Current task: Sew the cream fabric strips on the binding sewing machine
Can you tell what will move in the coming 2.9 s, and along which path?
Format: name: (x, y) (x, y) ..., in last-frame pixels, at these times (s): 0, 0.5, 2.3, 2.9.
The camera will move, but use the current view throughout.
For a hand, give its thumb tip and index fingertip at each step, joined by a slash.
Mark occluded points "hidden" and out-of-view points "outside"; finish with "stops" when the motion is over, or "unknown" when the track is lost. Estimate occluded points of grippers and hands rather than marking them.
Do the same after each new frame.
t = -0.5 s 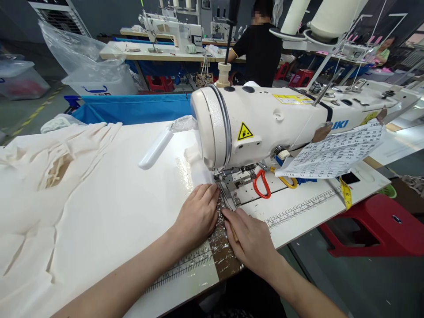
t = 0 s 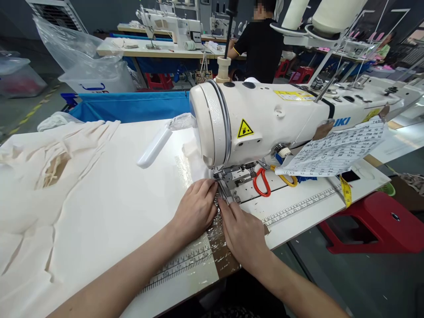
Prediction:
wooden-handled awl: (224, 196) (270, 231) hidden (225, 228)
cream fabric strip: hidden hidden (17, 316) (100, 291)
left hand: (215, 198)/(219, 184) (212, 192)/(216, 182) outside (107, 281)/(118, 283)
right hand: (228, 214)/(219, 199) (270, 236)/(257, 224) unknown

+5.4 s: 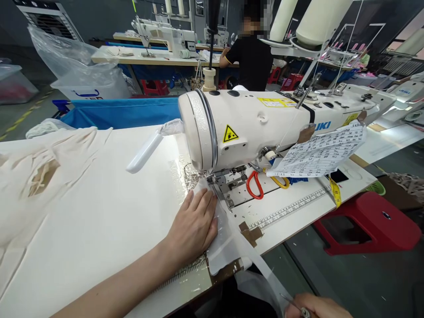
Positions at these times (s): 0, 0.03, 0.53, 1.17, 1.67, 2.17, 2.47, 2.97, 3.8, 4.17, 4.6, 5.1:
wooden-handled awl: hidden hidden hidden (260, 259) (247, 251) (252, 263) (248, 266) (239, 259) (229, 265) (236, 217) (223, 200) (221, 199)
cream fabric strip: (224, 237) (224, 237) (227, 226) (228, 223) (225, 231) (228, 232) (225, 232) (223, 227) (216, 231) (218, 210) (210, 201) (210, 203)
left hand: (216, 216)/(217, 196) (216, 216)/(217, 196) (216, 216)/(217, 197) (217, 215)/(218, 197) (201, 203)/(212, 190) (207, 206)/(214, 191) (208, 203)/(211, 186) (212, 211)/(217, 195) (206, 190)/(210, 194) (209, 191)/(211, 192) (207, 193)/(209, 191) (209, 191)/(210, 189)

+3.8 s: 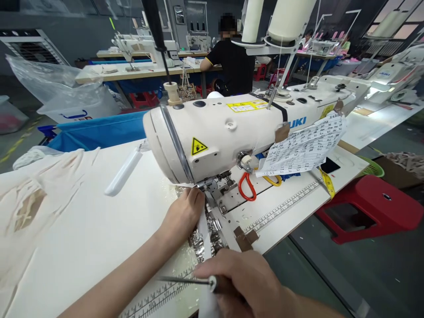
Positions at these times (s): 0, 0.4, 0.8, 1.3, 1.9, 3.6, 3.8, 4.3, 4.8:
wooden-handled awl: (212, 283) (228, 224) (214, 208) (212, 207) (214, 207) hidden (240, 250) (232, 234) (226, 220)
cream fabric strip: (205, 243) (209, 219) (201, 210) (201, 213) (205, 218) (228, 264) (228, 264) (221, 258) (217, 248)
left hand: (197, 200)/(202, 203) (199, 200)/(202, 201) (198, 203)/(200, 200) (200, 200)/(201, 197) (197, 200)/(202, 200) (196, 212)/(207, 199) (196, 208)/(208, 199) (193, 206)/(206, 198) (191, 208)/(204, 197)
right hand: (215, 290)/(195, 279) (230, 233)/(224, 216) (222, 222)/(215, 210) (220, 221)/(214, 211) (222, 222)/(217, 209) unknown

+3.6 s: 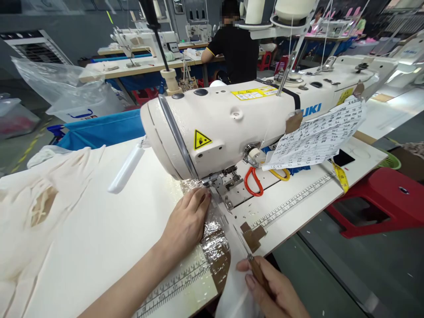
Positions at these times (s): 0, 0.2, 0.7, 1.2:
wooden-handled awl: hidden (247, 246) (239, 231) (232, 216)
cream fabric strip: (235, 261) (235, 260) (228, 255) (224, 245)

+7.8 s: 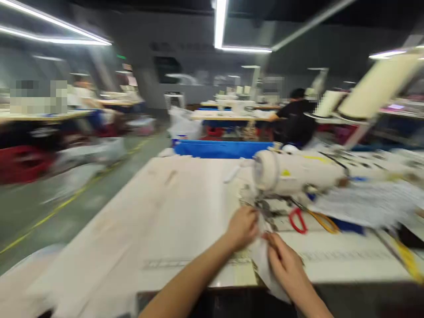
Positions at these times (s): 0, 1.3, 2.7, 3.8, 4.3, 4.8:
cream fabric strip: (263, 256) (258, 227) (258, 225) stops
left hand: (260, 220)/(261, 213) (260, 205)/(260, 208) stops
right hand: (261, 239)/(257, 234) (274, 236)/(270, 223) (272, 232)/(267, 221) stops

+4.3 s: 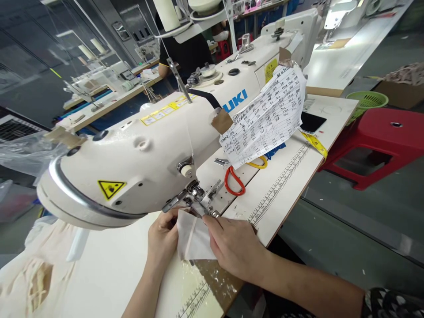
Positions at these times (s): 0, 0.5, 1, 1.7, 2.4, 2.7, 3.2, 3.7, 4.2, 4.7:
wooden-handled awl: (201, 216) (200, 215) (200, 215) (199, 214) (200, 214) (199, 215) (229, 266) (226, 269) (223, 263) (218, 255)
cream fabric strip: (193, 238) (193, 238) (193, 237) (193, 236) (194, 238) (196, 240) (215, 267) (216, 269) (216, 260) (215, 250)
left hand: (185, 217)/(186, 216) (184, 218)/(185, 217) (184, 216)/(184, 215) (186, 216)/(185, 214) (183, 216)/(184, 214) (185, 216)/(189, 216) (191, 230)/(197, 215) (194, 237)/(198, 216) (197, 235)/(196, 212) (201, 243)/(201, 218)
right hand: (212, 234)/(204, 221) (212, 233)/(204, 220) (214, 234)/(203, 219) (214, 234)/(204, 222) (214, 232)/(204, 220) (215, 232)/(204, 216) (246, 269)/(228, 263) (243, 274)/(222, 264) (240, 267)/(221, 260) (233, 257)/(218, 253)

